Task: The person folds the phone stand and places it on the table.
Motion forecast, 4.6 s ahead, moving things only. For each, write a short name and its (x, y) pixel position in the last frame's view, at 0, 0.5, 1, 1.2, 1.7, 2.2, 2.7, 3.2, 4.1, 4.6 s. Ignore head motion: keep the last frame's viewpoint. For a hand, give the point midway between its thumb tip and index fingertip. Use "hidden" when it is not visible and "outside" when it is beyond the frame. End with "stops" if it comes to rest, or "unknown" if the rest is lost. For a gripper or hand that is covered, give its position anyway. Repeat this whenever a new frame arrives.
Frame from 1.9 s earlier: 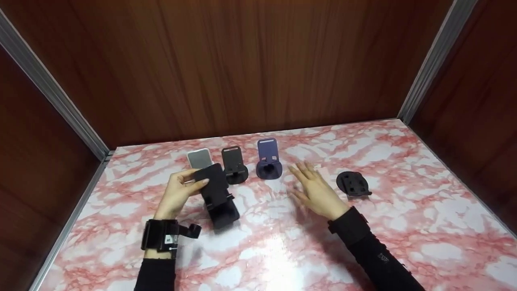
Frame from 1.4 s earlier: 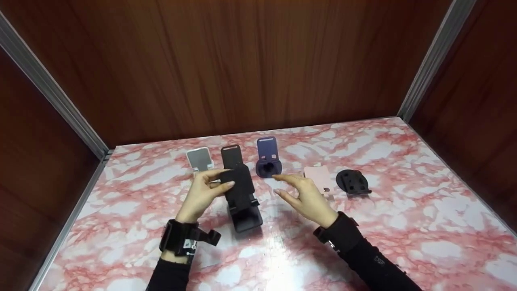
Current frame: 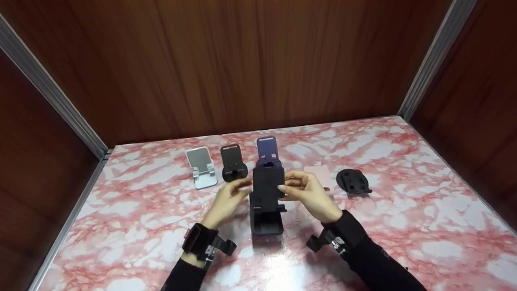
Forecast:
black rectangular phone stand: (267, 200) (270, 197) (272, 198) (272, 199) (274, 198) (276, 200) (279, 201) stops
left hand: (255, 181) (266, 191) (266, 193) (265, 193) (268, 196) (271, 195) (273, 197) stops

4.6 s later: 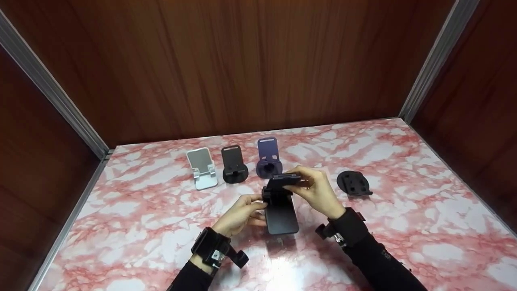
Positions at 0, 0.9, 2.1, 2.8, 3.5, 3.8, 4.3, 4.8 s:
black rectangular phone stand: (281, 203) (280, 205) (281, 201) (278, 199) (269, 192) stops
left hand: (275, 200) (275, 200) (273, 192) (273, 189) (264, 181) (266, 184) stops
right hand: (288, 179) (287, 184) (295, 185) (284, 191) (287, 182) (286, 188) (287, 192) (285, 194)

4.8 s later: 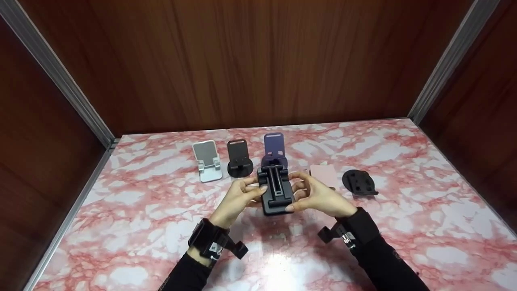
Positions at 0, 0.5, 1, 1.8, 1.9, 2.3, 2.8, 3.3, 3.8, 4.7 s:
black rectangular phone stand: (275, 190) (275, 191) (275, 190) (289, 184) (291, 184) (295, 180) (297, 179) (300, 175) (305, 170) (294, 174)
purple round-base phone stand: (275, 150) (275, 150) (275, 150) (275, 150) (275, 150) (275, 150) (274, 153) (274, 157) (270, 163) (258, 192)
left hand: (272, 181) (272, 181) (270, 177) (262, 160) (262, 156) (268, 146) (271, 145) (273, 150) (265, 157) (252, 184)
right hand: (291, 190) (291, 191) (290, 193) (303, 186) (305, 185) (308, 183) (310, 182) (313, 180) (318, 175) (304, 178)

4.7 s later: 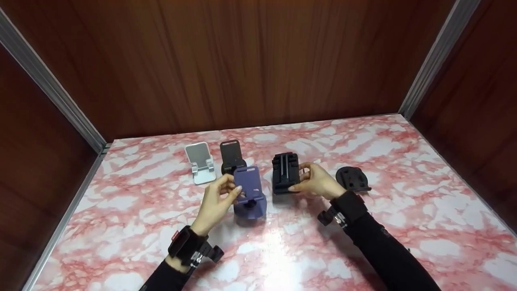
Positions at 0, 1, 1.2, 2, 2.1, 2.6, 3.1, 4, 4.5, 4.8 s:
black rectangular phone stand: (286, 173) (280, 183) (280, 184) (275, 177) stops
purple round-base phone stand: (250, 192) (253, 200) (253, 201) (255, 202) (256, 203) (264, 213) (268, 214) (268, 210) stops
left hand: (245, 184) (249, 192) (249, 192) (252, 194) (253, 195) (261, 200) (264, 201) (264, 207) stops
right hand: (297, 176) (291, 187) (294, 191) (279, 175) (275, 181) (276, 196) (276, 197) (279, 194) stops

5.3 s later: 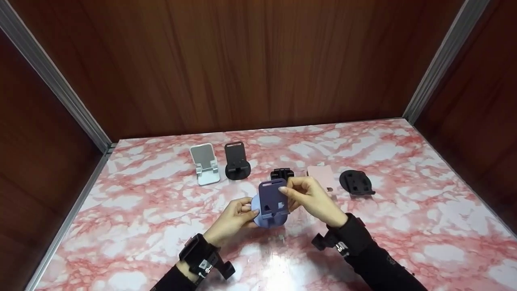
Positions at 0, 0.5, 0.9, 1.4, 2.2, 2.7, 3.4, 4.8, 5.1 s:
left hand: (266, 205) (263, 204) (261, 200) (258, 195) (259, 195) (261, 197) stops
right hand: (289, 193) (289, 196) (290, 197) (283, 200) (282, 201) (280, 204) (287, 194) (281, 198) (280, 197)

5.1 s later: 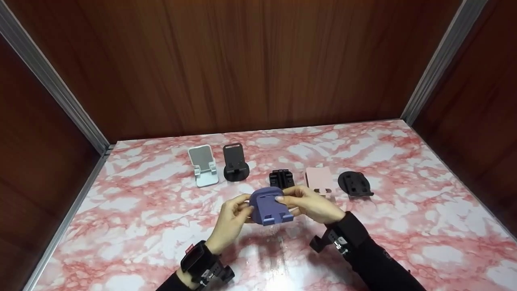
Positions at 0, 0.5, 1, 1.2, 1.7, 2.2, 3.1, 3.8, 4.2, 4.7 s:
purple round-base phone stand: (270, 206) (269, 209) (269, 209) (268, 210) (268, 211) (268, 211) (271, 201) (324, 172) (348, 185) (362, 218)
left hand: (262, 200) (267, 202) (267, 202) (267, 203) (267, 204) (267, 204) (261, 194) (253, 187) stops
right hand: (278, 199) (277, 200) (277, 201) (277, 200) (276, 203) (276, 203) (284, 191) (336, 161) (358, 173) (368, 204)

